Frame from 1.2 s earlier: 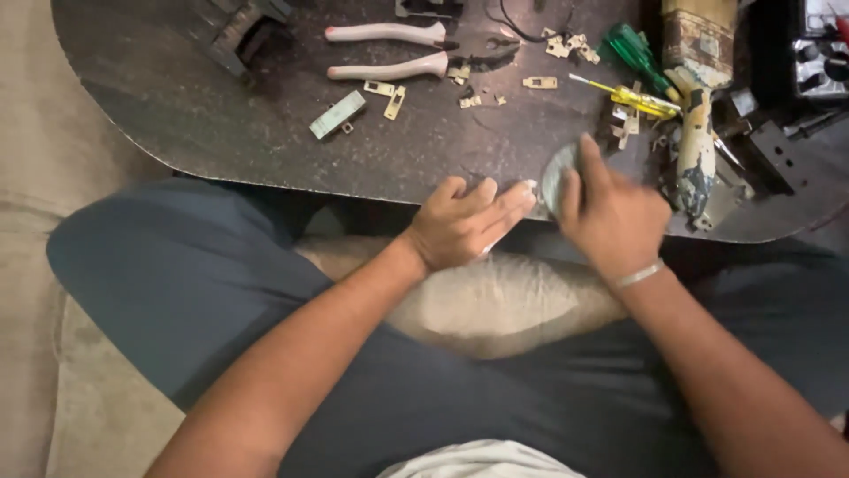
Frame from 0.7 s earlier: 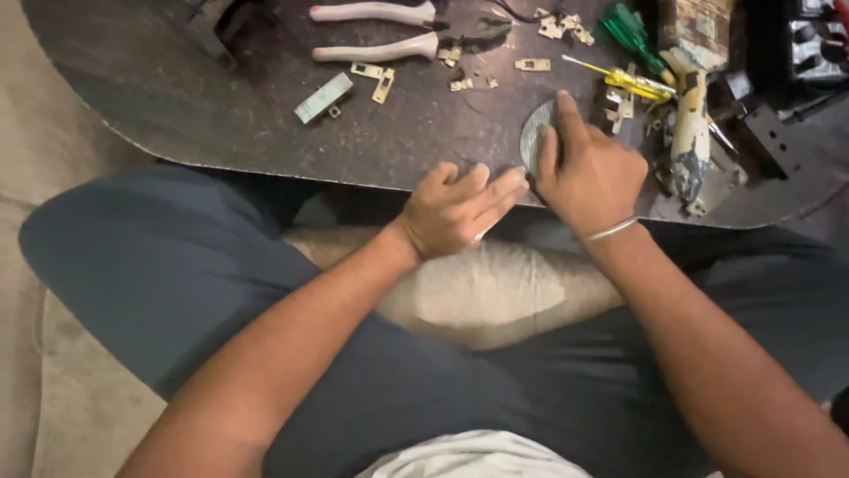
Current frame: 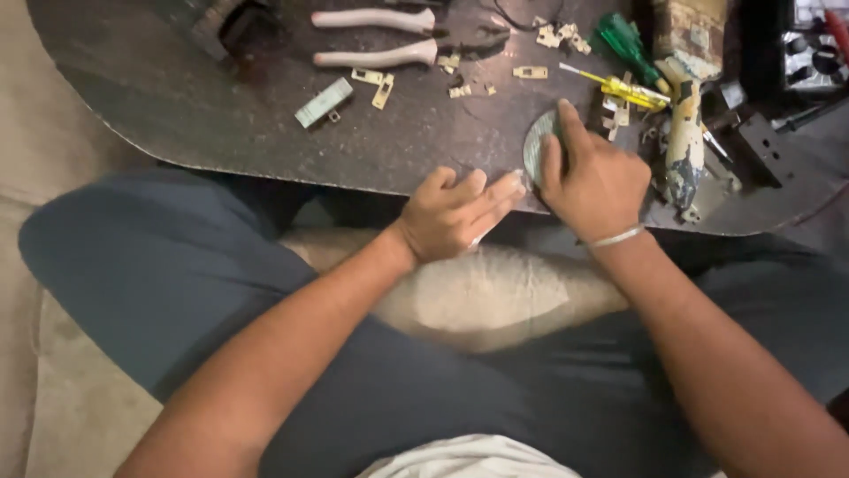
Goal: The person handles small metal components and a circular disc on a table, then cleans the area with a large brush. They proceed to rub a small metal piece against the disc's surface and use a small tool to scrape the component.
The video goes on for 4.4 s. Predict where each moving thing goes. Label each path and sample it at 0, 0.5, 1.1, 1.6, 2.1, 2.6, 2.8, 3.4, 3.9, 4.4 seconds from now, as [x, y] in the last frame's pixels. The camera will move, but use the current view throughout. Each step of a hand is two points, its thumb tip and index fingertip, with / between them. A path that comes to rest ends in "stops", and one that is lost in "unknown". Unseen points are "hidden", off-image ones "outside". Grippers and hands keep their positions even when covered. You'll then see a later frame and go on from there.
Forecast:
round gray abrasive disc: [550, 149] [556, 171] [558, 169] [560, 165] [554, 173] [552, 174] [550, 169] [553, 182] [554, 169] [548, 167]
right hand: [549, 139]/[563, 102] [554, 162]/[562, 128] [556, 159]/[565, 122] [560, 153]/[575, 125] [554, 163]/[567, 129] [551, 160]/[567, 128] [551, 160]/[570, 125] [553, 172]/[571, 138] [557, 157]/[576, 121] [550, 157]/[567, 120]

